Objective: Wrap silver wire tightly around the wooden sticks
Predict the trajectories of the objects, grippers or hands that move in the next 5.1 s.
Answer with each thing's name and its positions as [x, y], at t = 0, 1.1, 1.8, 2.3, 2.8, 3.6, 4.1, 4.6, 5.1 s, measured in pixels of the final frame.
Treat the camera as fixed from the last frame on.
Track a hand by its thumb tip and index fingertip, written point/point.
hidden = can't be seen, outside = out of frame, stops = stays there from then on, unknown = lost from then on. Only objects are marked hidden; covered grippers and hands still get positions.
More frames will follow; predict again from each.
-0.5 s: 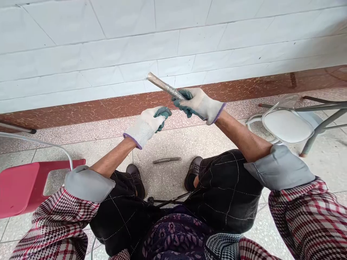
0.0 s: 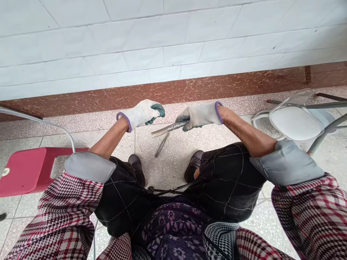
wooden stick wrapped with silver wire: [173, 126] [181, 66] [178, 102] [174, 114] [164, 84] [171, 79] [176, 75] [175, 106] [185, 108]
thin stick spool of silver wire: [162, 144] [143, 141] [143, 141] [143, 141] [143, 141] [143, 146] [144, 145] [155, 140] [151, 145]
left hand: [160, 117]/[163, 115] [164, 103]/[166, 105] [167, 122]/[170, 123] unknown
right hand: [184, 129]/[180, 129] [176, 97]/[180, 96] [185, 110]/[190, 112] [184, 120]/[182, 117] [175, 109]/[173, 105] unknown

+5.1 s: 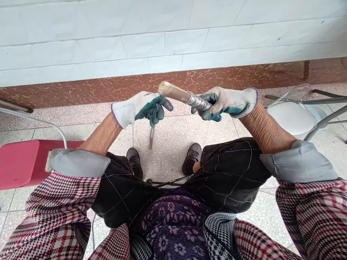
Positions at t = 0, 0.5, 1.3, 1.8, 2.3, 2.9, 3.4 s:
wooden stick wrapped with silver wire: [188, 98] [183, 54] [184, 55] [185, 52] [184, 56] [186, 56] [181, 60]
left hand: [174, 95]/[169, 112] [162, 99]/[167, 99] [157, 100]/[164, 94] [170, 105]/[171, 102] [162, 100]/[168, 95] [164, 93]/[166, 89] [158, 96]/[163, 89]
right hand: [203, 121]/[193, 114] [186, 91]/[184, 85] [190, 83]/[190, 78] [193, 85]/[195, 79] [191, 87]/[192, 80] [195, 87]/[194, 80] [192, 90]/[190, 83]

